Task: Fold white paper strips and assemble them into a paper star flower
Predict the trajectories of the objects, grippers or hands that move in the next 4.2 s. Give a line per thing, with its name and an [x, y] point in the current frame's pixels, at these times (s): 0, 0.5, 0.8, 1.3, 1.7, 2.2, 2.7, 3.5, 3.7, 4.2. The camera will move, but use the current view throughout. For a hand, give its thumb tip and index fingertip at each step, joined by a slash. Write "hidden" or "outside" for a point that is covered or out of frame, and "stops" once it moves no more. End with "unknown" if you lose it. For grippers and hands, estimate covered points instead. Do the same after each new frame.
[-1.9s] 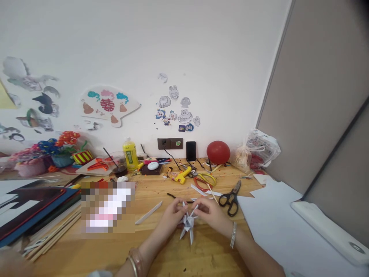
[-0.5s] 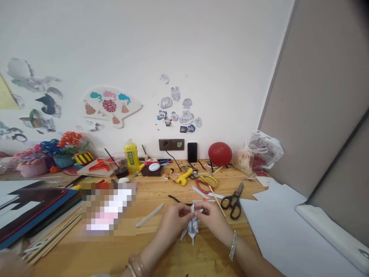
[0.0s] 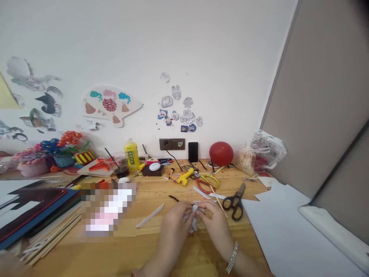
white paper star flower: [193, 216] [193, 215] [195, 212] [194, 212] [195, 222] [197, 221] [200, 221] [199, 219] stops
left hand: [193, 212]/[195, 212] [191, 212]/[193, 211] [191, 212]/[194, 208] [191, 211]/[192, 214] [195, 214]/[194, 215] [193, 215]/[193, 217] [197, 217]/[197, 218] [195, 215]/[196, 215] [196, 215]/[197, 218] [195, 215]/[196, 222]
right hand: [197, 211]/[195, 210] [196, 211]/[193, 207] [196, 212]/[192, 208] [196, 212]/[193, 208] [198, 212]/[196, 210] [198, 214]/[197, 210] [198, 214]/[201, 216] [200, 210]/[199, 211] [200, 213]/[198, 211] [201, 212]/[201, 218]

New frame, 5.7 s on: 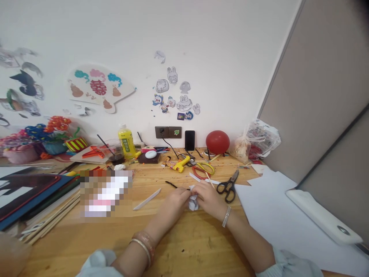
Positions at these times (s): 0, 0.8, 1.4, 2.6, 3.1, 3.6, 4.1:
white paper star flower: [193, 200] [193, 194] [193, 194] [191, 195] [190, 190] [187, 193] [189, 190]
left hand: [190, 198]/[194, 199] [192, 195]/[195, 185] [192, 194]/[195, 184] [189, 186]/[192, 184] [191, 192]/[193, 184] [187, 187]/[192, 201] [189, 195]/[191, 202]
right hand: [199, 195]/[193, 199] [196, 191]/[194, 191] [195, 192]/[191, 193] [196, 190]/[190, 190] [193, 191]/[193, 183] [192, 196]/[191, 197] [193, 193]/[193, 197]

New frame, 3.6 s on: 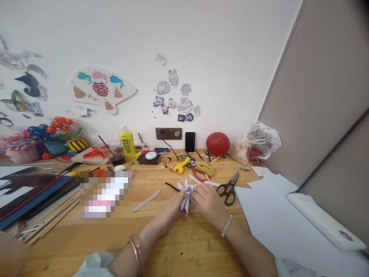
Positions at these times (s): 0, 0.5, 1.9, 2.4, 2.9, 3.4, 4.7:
left hand: [186, 189]/[191, 203] [188, 197]/[190, 204] [187, 195]/[188, 200] [194, 195]/[190, 204] [193, 197]/[191, 205] [189, 194]/[190, 201] [198, 207]/[198, 203]
right hand: [191, 198]/[191, 199] [192, 195]/[193, 199] [192, 196]/[192, 200] [193, 192]/[193, 195] [194, 191]/[194, 196] [192, 195]/[193, 193] [197, 193]/[196, 186]

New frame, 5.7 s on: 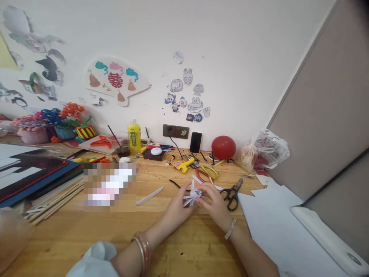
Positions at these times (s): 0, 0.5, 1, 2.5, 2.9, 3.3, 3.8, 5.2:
white paper star flower: [193, 195] [191, 202] [190, 201] [184, 198] [183, 200] [184, 199] [183, 198] [188, 212]
thin wooden stick: [213, 183] [213, 183] [213, 183] [213, 183] [213, 183] [213, 183] [213, 183] [220, 193]
left hand: [195, 206]/[194, 184] [192, 207]/[193, 194] [190, 207]/[193, 199] [187, 196]/[186, 194] [187, 195]/[186, 195] [186, 198]/[187, 195] [187, 202]/[188, 192] [184, 207]/[188, 205]
right hand: [198, 198]/[196, 191] [196, 204]/[195, 202] [194, 204]/[194, 201] [187, 209]/[188, 204] [190, 203]/[191, 209] [191, 204]/[191, 209] [192, 204]/[191, 208] [221, 190]/[216, 190]

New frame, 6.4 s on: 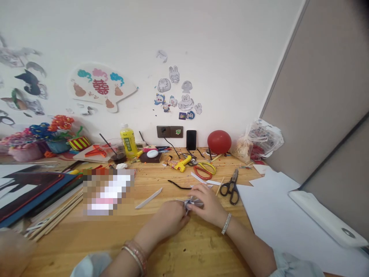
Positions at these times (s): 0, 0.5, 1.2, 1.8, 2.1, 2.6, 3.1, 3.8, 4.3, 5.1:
white paper star flower: [191, 205] [197, 209] [198, 208] [194, 201] [193, 200] [194, 202] stops
left hand: [188, 215]/[185, 218] [186, 207]/[187, 207] [190, 206]/[190, 209] [190, 208]/[190, 211] [191, 207]/[190, 213] [191, 208]/[192, 210] [190, 209]/[191, 209] [190, 210]/[193, 209] [189, 210]/[192, 210] [196, 203]/[193, 204]
right hand: [189, 206]/[187, 198] [193, 201]/[193, 203] [197, 200]/[196, 202] [194, 206]/[194, 206] [196, 200]/[196, 203] [194, 206]/[193, 201] [196, 210]/[194, 206] [198, 211]/[196, 209] [197, 207]/[196, 206] [197, 201]/[195, 199]

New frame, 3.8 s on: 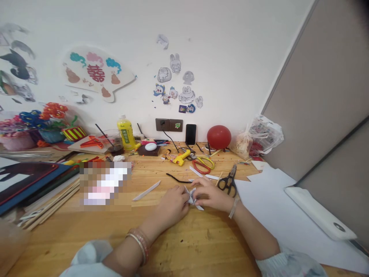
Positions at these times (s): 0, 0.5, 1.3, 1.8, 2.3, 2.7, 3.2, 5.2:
thin wooden stick: [219, 179] [219, 180] [220, 179] [219, 178] [211, 190] [215, 184] [214, 178] [211, 178]
left hand: [187, 203]/[190, 202] [187, 203]/[190, 203] [194, 197]/[191, 197] [186, 191]/[184, 197] [184, 187]/[187, 188] [189, 205]/[196, 190] [189, 190]/[191, 189] [191, 186]/[193, 189]
right hand: [195, 205]/[194, 202] [195, 201]/[194, 199] [195, 195]/[193, 192] [195, 192]/[193, 193] [206, 177]/[203, 179] [219, 175]/[221, 177] [213, 175]/[213, 178] [202, 192]/[198, 192]

